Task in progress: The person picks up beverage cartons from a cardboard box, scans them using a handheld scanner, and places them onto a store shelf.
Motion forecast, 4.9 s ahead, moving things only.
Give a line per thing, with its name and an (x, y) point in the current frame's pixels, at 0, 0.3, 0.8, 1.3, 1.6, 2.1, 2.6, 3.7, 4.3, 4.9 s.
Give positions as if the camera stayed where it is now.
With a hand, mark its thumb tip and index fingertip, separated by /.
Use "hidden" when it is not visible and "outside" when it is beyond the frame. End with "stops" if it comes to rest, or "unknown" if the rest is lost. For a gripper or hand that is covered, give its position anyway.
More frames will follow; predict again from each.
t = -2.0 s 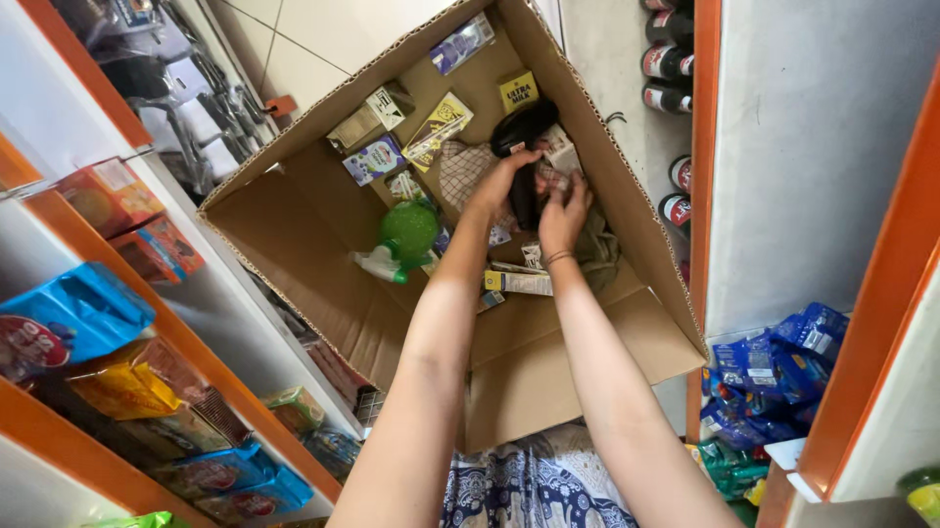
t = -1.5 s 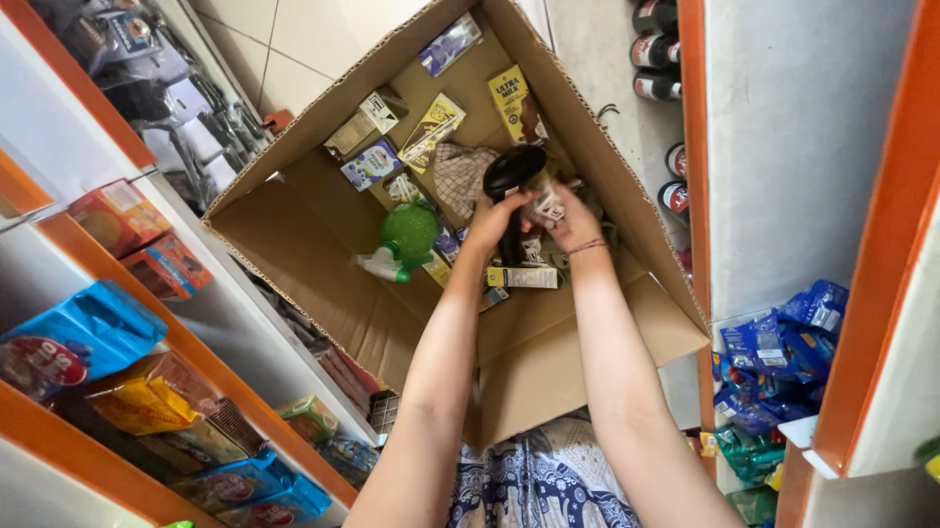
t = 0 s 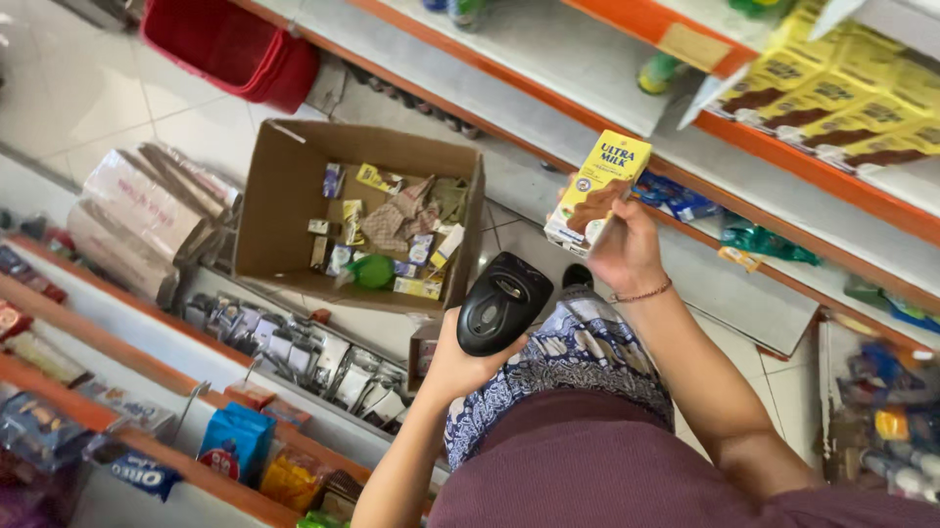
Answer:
black handheld barcode scanner: (502, 304) (632, 290) (723, 280) (714, 220) (765, 177) (793, 177) (808, 169) (685, 212) (455, 302) (360, 229)
yellow Ultra Milk carton: (598, 191) (747, 200) (826, 204) (830, 177) (846, 138) (840, 123) (854, 111) (783, 96) stops
left hand: (524, 341)/(514, 323) (646, 335)/(637, 313) (734, 325)/(718, 314) (736, 263)/(724, 245) (792, 217)/(776, 196) (817, 214)/(796, 179) (830, 208)/(804, 143) (713, 242)/(692, 224) (486, 310)/(474, 308) (380, 225)/(383, 228)
right hand: (613, 205)/(598, 197) (772, 207)/(732, 171) (863, 214)/(807, 177) (798, 200)/(822, 169) (811, 165)/(859, 127) (814, 146)/(861, 112) (836, 139)/(882, 110) (780, 185)/(833, 165) (563, 224)/(561, 197) (408, 214)/(399, 200)

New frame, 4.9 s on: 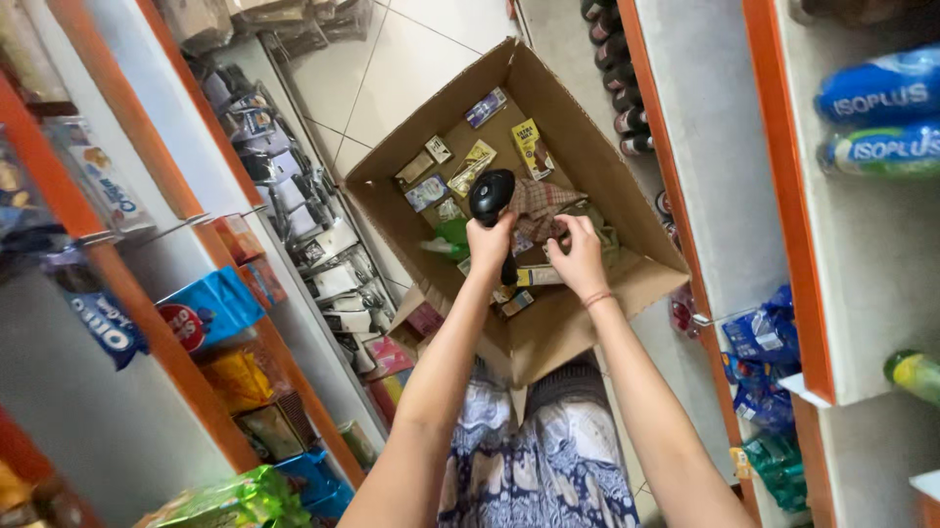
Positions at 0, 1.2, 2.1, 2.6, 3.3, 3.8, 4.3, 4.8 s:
black handheld barcode scanner: (491, 197) (494, 197) (569, 412) (670, 482) (816, 524) outside outside outside
yellow Ultra Milk carton: (532, 148) (528, 175) (689, 343) (721, 408) outside (882, 505) (891, 503) (880, 502)
left hand: (513, 216)/(510, 218) (515, 212)/(487, 191) (567, 444)/(574, 414) (660, 515)/(668, 487) outside outside outside outside
right hand: (551, 241)/(557, 220) (534, 201)/(529, 171) (659, 349)/(703, 315) (706, 425)/(726, 405) outside outside outside outside

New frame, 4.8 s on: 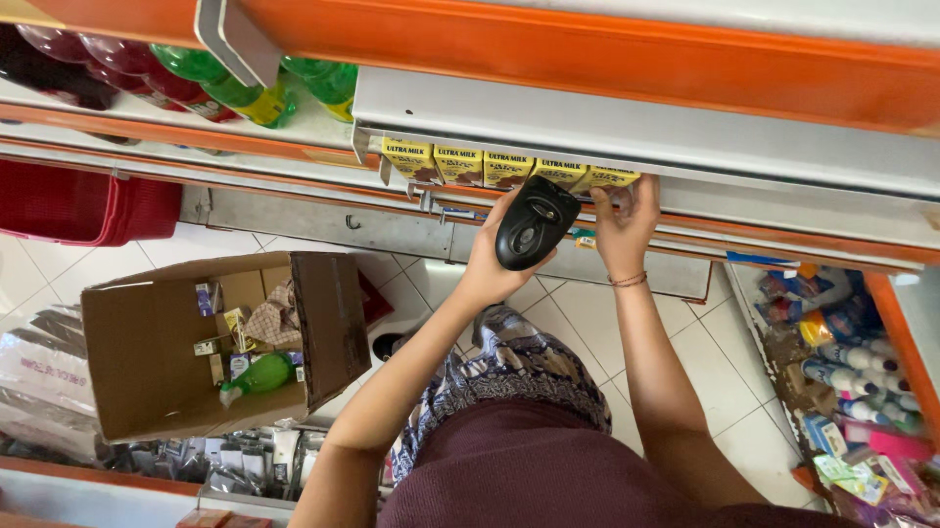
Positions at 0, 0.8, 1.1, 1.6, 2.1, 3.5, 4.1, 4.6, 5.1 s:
black handheld barcode scanner: (536, 223) (408, 297) (284, 384) (200, 372) (293, 334) (164, 377) (216, 429) (255, 397) (415, 269)
yellow Ultra Milk carton: (608, 180) (510, 140) stops
yellow Ultra Milk carton: (291, 350) (291, 350) (291, 350) (291, 350) hidden (149, 306) (180, 342) (291, 329) (490, 249)
left hand: (552, 252)/(537, 199) (430, 324)/(417, 318) (312, 393)/(307, 390) (217, 386)/(209, 379) (301, 329)/(306, 339) (180, 381)/(155, 366) (233, 439)/(220, 434) (284, 410)/(276, 404) (440, 291)/(431, 278)
right hand: (593, 186)/(622, 158) (506, 262)/(525, 235) (373, 314)/(363, 289) (239, 345)/(220, 330) (327, 318)/(334, 316) (156, 306)/(151, 296) (197, 343)/(197, 321) (332, 324)/(309, 296) (504, 269)/(514, 225)

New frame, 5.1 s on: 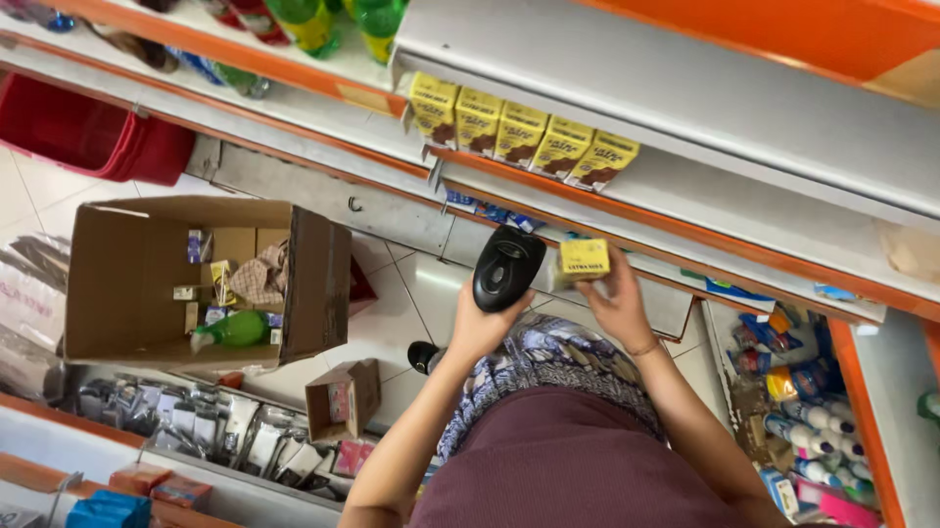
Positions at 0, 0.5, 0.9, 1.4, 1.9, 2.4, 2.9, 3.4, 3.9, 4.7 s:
black handheld barcode scanner: (507, 268) (577, 209) (584, 196) (587, 193) (587, 202) (470, 264) (311, 347) (250, 336) (333, 330) (327, 315)
yellow Ultra Milk carton: (580, 261) (694, 188) (698, 162) (698, 157) (685, 158) (650, 219) stops
small purple and white drink carton: (264, 324) (264, 324) (264, 324) (264, 324) (264, 324) (264, 324) (264, 324) (264, 324) (264, 324) (294, 308)
left hand: (531, 294)/(521, 281) (608, 230)/(596, 219) (616, 217)/(604, 214) (617, 214)/(607, 206) (616, 219)/(606, 210) (495, 285)/(483, 281) (342, 351)/(333, 347) (269, 329)/(273, 334) (340, 320)/(343, 341) (338, 307)/(332, 323)
right hand: (578, 285)/(598, 243) (672, 214)/(715, 183) (662, 185)/(708, 154) (659, 181)/(698, 150) (646, 185)/(685, 154) (554, 248)/(562, 226) (399, 271)/(388, 258) (302, 281)/(288, 273) (324, 300)/(325, 294) (348, 299)/(342, 296)

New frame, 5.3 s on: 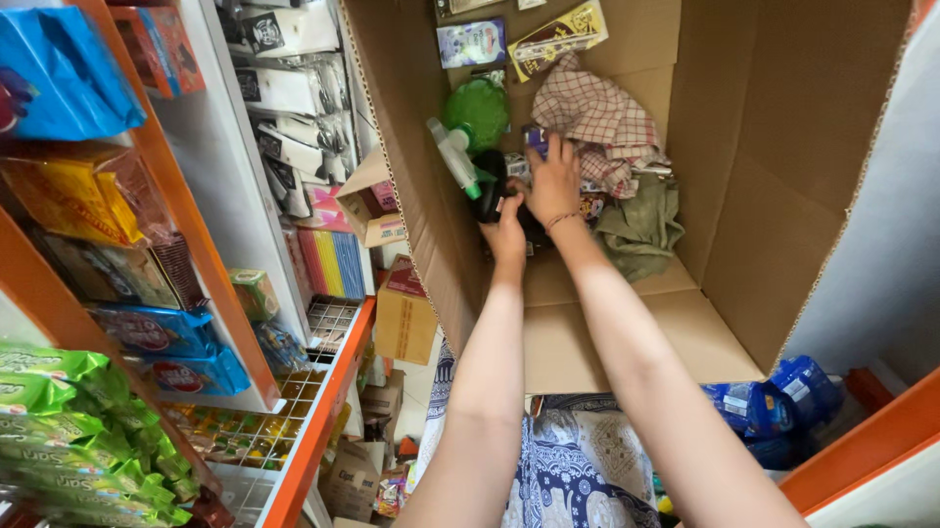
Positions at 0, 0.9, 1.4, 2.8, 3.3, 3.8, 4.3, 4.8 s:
black handheld barcode scanner: (489, 185) (503, 194) (599, 313) outside outside outside outside outside
yellow Ultra Milk carton: hidden hidden (667, 279) outside outside outside outside outside
small purple and white drink carton: (536, 142) (563, 190) (580, 218) stops
left hand: (515, 199)/(504, 193) (534, 200)/(524, 197) (638, 358)/(629, 353) outside outside outside outside outside
right hand: (517, 182)/(529, 142) (539, 192)/(536, 187) (655, 274)/(684, 249) outside outside outside outside outside

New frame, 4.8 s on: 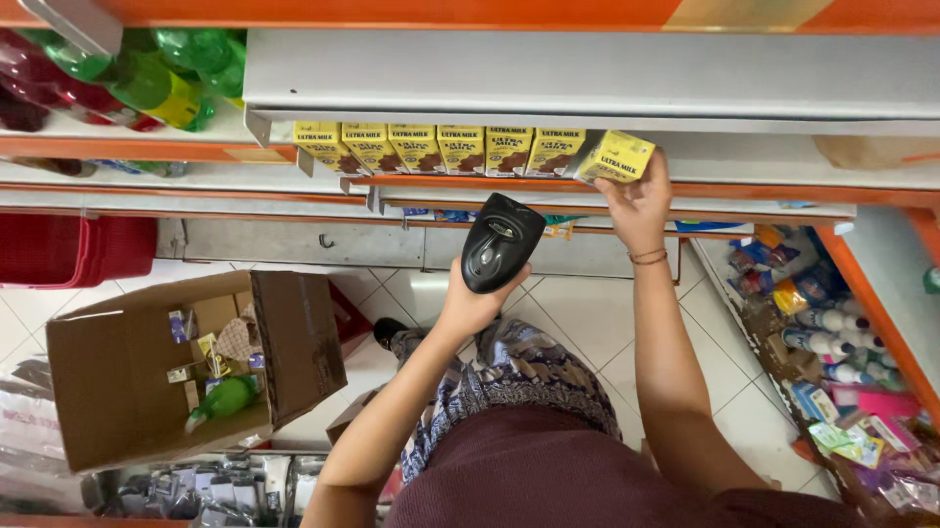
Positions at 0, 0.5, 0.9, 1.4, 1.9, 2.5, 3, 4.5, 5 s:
black handheld barcode scanner: (499, 242) (528, 220) (563, 205) (474, 289) (315, 412) (229, 425) (292, 378) (153, 411) (188, 453)
yellow Ultra Milk carton: (614, 158) (604, 159) (606, 152) (600, 181) (600, 181) hidden hidden hidden hidden
small brown and orange drink carton: (227, 394) (227, 394) (227, 394) (227, 394) (227, 394) (227, 394) hidden (245, 386) (217, 341)
left hand: (527, 272)/(520, 262) (539, 236)/(536, 198) (557, 228)/(564, 185) (477, 315)/(470, 278) (325, 436)/(305, 410) (256, 422)/(253, 424) (299, 364)/(310, 370) (179, 415)/(132, 405) (215, 458)/(210, 454)
right hand: (599, 179)/(630, 146) (592, 170)/(610, 142) (589, 165)/(607, 133) (587, 216)/(634, 189) (371, 312)/(357, 287) (277, 334)/(253, 321) (321, 352)/(321, 345) (229, 378)/(220, 383) (212, 355)/(209, 333)

